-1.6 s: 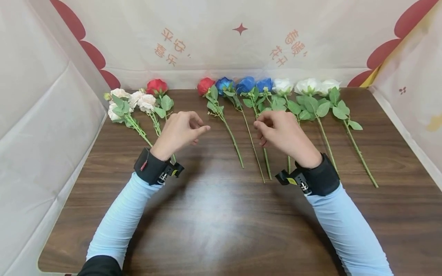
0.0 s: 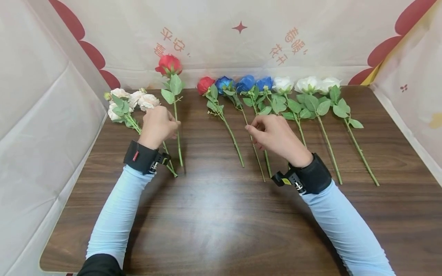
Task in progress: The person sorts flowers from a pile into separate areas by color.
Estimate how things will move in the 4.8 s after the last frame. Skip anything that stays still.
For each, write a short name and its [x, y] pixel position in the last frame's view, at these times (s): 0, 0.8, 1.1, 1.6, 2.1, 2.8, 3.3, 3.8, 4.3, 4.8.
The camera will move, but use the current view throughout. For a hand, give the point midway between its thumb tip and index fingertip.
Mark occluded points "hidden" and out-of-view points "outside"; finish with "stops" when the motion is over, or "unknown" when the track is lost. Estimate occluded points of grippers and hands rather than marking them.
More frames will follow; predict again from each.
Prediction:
red rose: [175, 102] [217, 93] [215, 94] [198, 115] stops
pale pink flower sprig: [148, 105] [148, 105] [148, 105] [148, 105] [148, 105] [148, 105] [148, 105] [148, 105] [152, 119] [151, 107]
left hand: [186, 126] [229, 130] [229, 130] [200, 116] [191, 112] [208, 122] [211, 129] [164, 125] [163, 126] [165, 116]
right hand: [254, 132] [225, 154] [227, 154] [222, 150] [221, 147] [227, 137] [242, 132] stops

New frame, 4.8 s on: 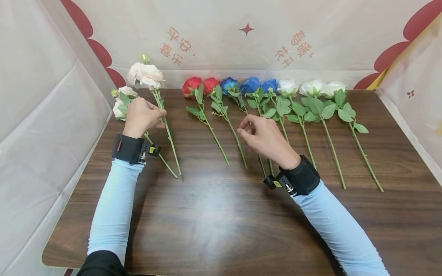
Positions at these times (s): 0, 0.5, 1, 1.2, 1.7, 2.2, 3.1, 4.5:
pale pink flower sprig: [160, 106] [194, 104] [208, 106] [203, 113] [184, 120] [187, 120] stops
pale pink flower sprig with leaves: [124, 111] [124, 111] [124, 111] [124, 111] [124, 111] [124, 111] [124, 111] [140, 95]
left hand: [170, 115] [205, 115] [220, 117] [207, 108] [170, 90] [171, 91] [155, 117] [156, 108]
right hand: [245, 131] [227, 144] [221, 155] [220, 156] [206, 146] [209, 143] [240, 133] [241, 134]

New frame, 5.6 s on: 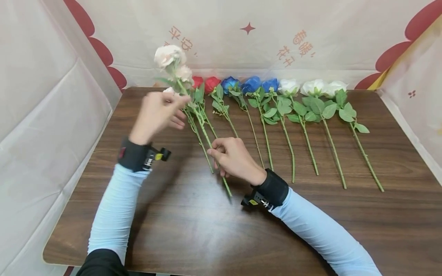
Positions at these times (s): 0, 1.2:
pale pink flower sprig with leaves: [193, 106] [174, 129]
left hand: [195, 100] [158, 84]
right hand: [215, 155] [199, 164]

